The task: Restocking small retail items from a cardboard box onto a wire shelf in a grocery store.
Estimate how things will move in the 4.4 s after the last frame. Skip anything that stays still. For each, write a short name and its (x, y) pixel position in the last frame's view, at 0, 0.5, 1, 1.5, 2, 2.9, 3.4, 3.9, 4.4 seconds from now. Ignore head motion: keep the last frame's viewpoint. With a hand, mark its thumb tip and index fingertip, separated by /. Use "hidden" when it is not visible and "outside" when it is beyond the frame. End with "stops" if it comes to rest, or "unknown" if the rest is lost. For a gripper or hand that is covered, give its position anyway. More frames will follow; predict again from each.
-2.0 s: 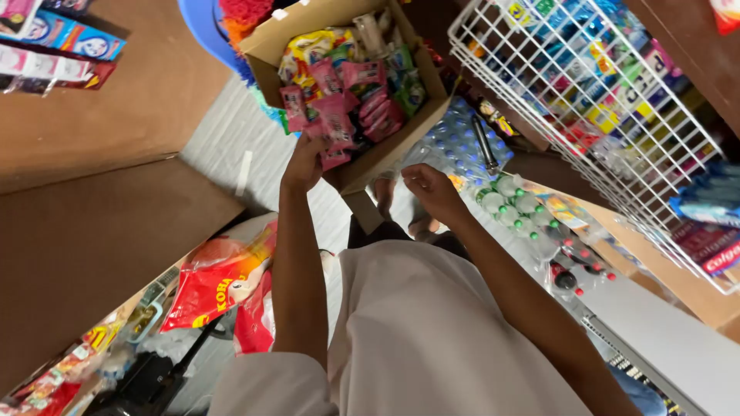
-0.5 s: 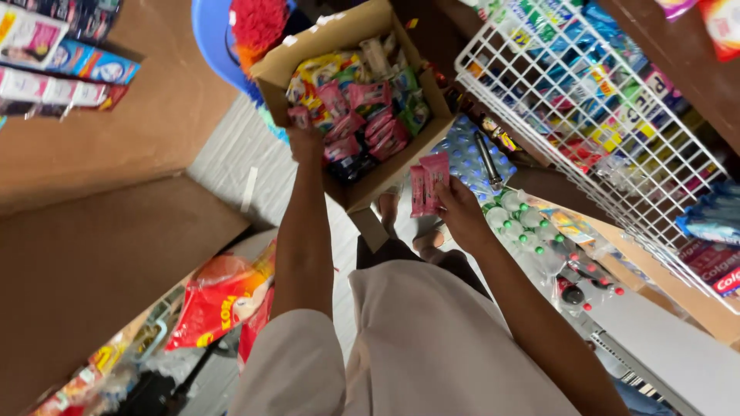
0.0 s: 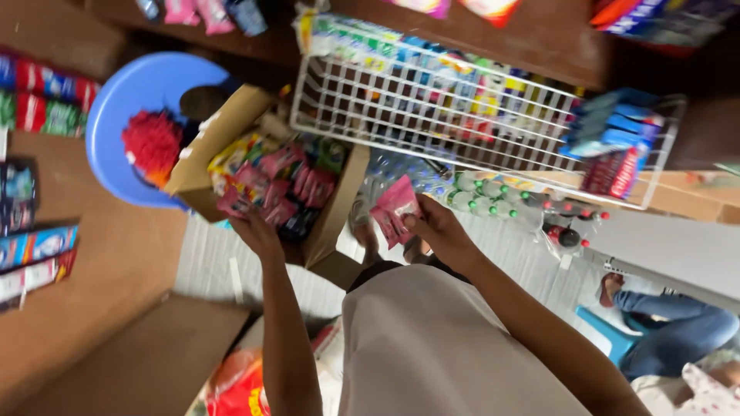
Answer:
pink soap packet: (235, 203) (555, 135) (611, 116) (606, 116) (642, 113) stops
pink soap packet: (385, 225) (531, 195) (556, 205) (553, 200) (565, 196) (591, 117) (587, 115) (526, 109) (551, 119)
pink soap packet: (400, 206) (588, 200) (620, 216) (618, 211) (634, 208) (662, 214) (655, 216) (652, 208) (645, 185)
left hand: (249, 207)/(247, 206) (544, 152)/(536, 126) (594, 120)/(597, 98) (588, 116)/(604, 80) (606, 191)/(600, 180) (603, 127)/(618, 101) (593, 119)/(607, 102) (545, 93)/(545, 78) (575, 145)/(571, 99)
right hand: (407, 220)/(401, 207) (581, 215)/(580, 189) (606, 227)/(604, 208) (605, 220)/(598, 204) (619, 218)/(614, 202) (647, 225)/(652, 216) (636, 224)/(646, 220) (641, 213)/(652, 200) (630, 193)/(641, 198)

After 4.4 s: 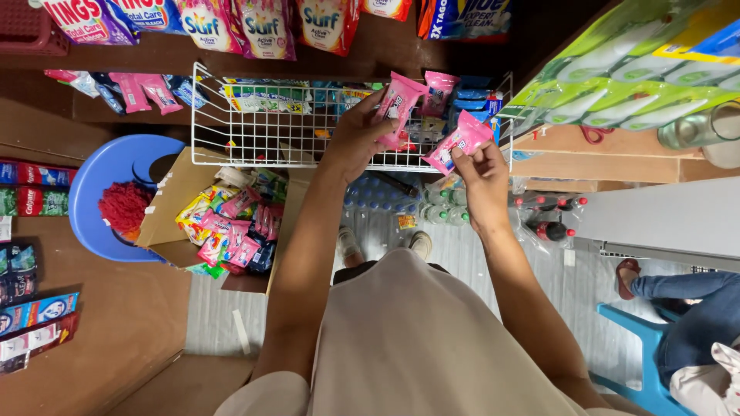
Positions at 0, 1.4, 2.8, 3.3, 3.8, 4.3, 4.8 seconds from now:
pink soap packet: (398, 110) (439, 92) stops
pink soap packet: (459, 143) (467, 148) (439, 112) (434, 117) stops
left hand: (396, 124)/(393, 90) (434, 106)/(432, 77) (430, 122)/(422, 103) (428, 129)/(414, 107) (375, 150)/(367, 154) (244, 250)/(241, 247) (228, 241)/(226, 237)
right hand: (456, 153)/(467, 155) (465, 157)/(468, 147) (456, 159)/(461, 149) (450, 160)/(454, 152) (395, 179)/(395, 171) (302, 219)/(296, 217) (274, 226)/(275, 222)

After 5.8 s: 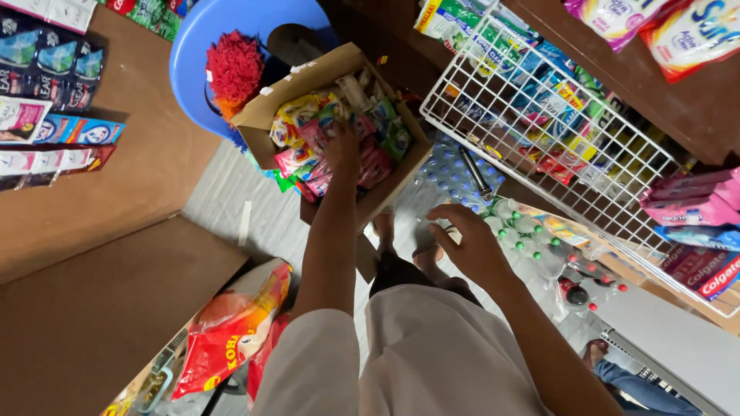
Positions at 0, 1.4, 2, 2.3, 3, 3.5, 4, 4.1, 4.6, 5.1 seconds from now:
pink soap packet: (356, 127) outside (693, 228) (678, 225) (689, 223) (676, 221) stops
left hand: (348, 136)/(342, 124) (724, 311)/outside (682, 235)/(701, 206) (667, 228)/(684, 201) (667, 231)/(688, 203) (671, 237)/(687, 194) (450, 217)/(449, 211) (395, 207)/(389, 198) (361, 165)/(358, 155) (362, 117)/(362, 105)
right hand: (433, 228)/(432, 218) (726, 301)/outside (739, 291)/outside (733, 286)/outside (698, 279)/(708, 265) (701, 283)/(710, 270) (557, 252)/(576, 222) (545, 239)/(564, 210) (527, 199)/(547, 170) (509, 182)/(523, 155)

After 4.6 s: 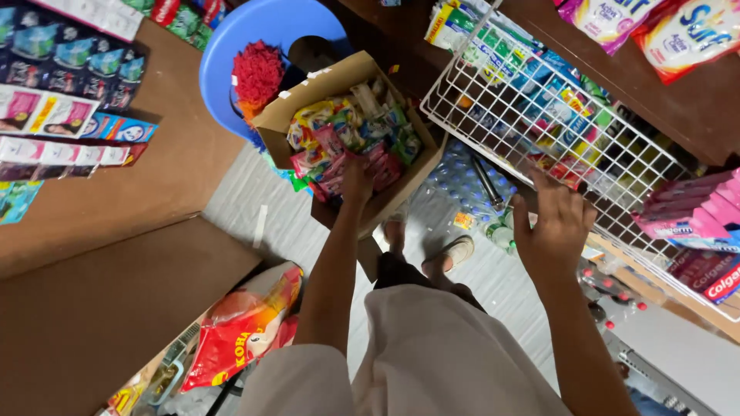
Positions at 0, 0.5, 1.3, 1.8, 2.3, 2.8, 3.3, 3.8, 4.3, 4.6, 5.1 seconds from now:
blue soap packet: hidden hidden (420, 197) (539, 260) (599, 290) (636, 296) (674, 313) outside (739, 291) (730, 280) (718, 272)
left hand: (369, 170)/(366, 161) (373, 127)/(374, 115) (416, 208)/(405, 185) (517, 237)/(526, 247) (620, 264)/(621, 271) (658, 309)/(645, 287) (608, 302)/(608, 301) (692, 321)/(715, 313) (734, 292)/outside (722, 282)/outside (726, 272)/(737, 261)
right hand: (516, 197)/(534, 170) (501, 182)/(514, 156) (513, 228)/(525, 209) (540, 286)/(536, 292) (604, 334)/(600, 318) (638, 311)/(643, 291) (717, 334)/(721, 317) outside outside outside (726, 285)/outside

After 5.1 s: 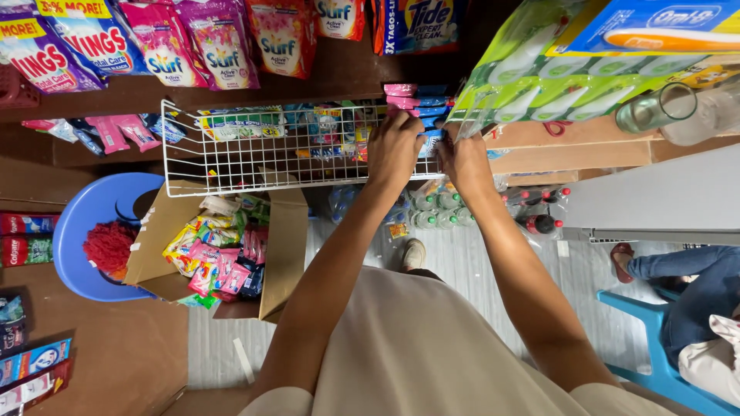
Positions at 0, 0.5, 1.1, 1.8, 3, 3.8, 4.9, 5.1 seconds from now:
pink soap packet: hidden hidden hidden hidden (209, 290) hidden (405, 154) (404, 150)
left hand: (424, 140)/(420, 130) (398, 138)/(400, 121) (392, 136)/(395, 120) (393, 149)/(393, 123) (239, 275)/(231, 271) (214, 265)/(202, 257) (400, 161)/(393, 143) (398, 154)/(395, 137)
right hand: (441, 146)/(441, 126) (436, 149)/(439, 123) (431, 148)/(436, 124) (431, 159)/(438, 130) (265, 248)/(263, 247) (254, 257)/(253, 252) (422, 167)/(428, 145) (441, 158)/(445, 144)

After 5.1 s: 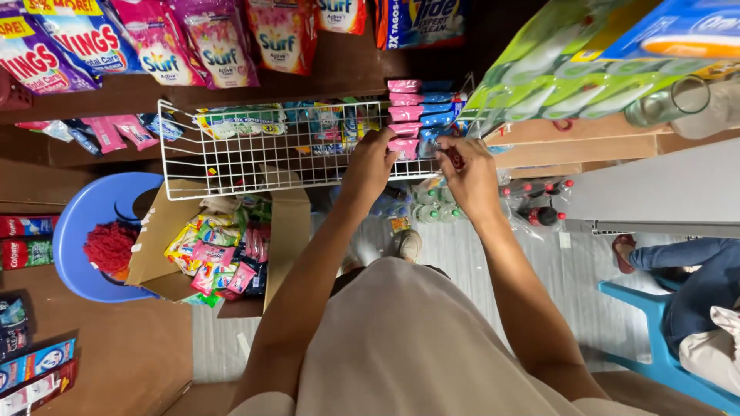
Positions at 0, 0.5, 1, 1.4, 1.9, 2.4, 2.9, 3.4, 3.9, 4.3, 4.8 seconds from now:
pink soap packet: (240, 278) (240, 278) (240, 278) (240, 278) (272, 259) (309, 236) (355, 208) (409, 180) (405, 160) stops
left hand: (397, 152)/(394, 134) (400, 152)/(387, 131) (395, 157)/(376, 138) (287, 223)/(283, 237) (226, 286)/(222, 275) (233, 275)/(223, 266) (323, 211)/(315, 195) (373, 169)/(378, 165) (389, 166)/(376, 138) (399, 160)/(387, 155) (394, 164)/(385, 152)
right hand: (440, 156)/(444, 142) (432, 157)/(434, 142) (416, 166)/(419, 155) (321, 222)/(322, 218) (275, 253)/(267, 247) (293, 246)/(289, 240) (355, 218)/(352, 194) (427, 186)/(428, 173) (408, 164)/(414, 148) (402, 161)/(403, 144) (406, 161)/(401, 141)

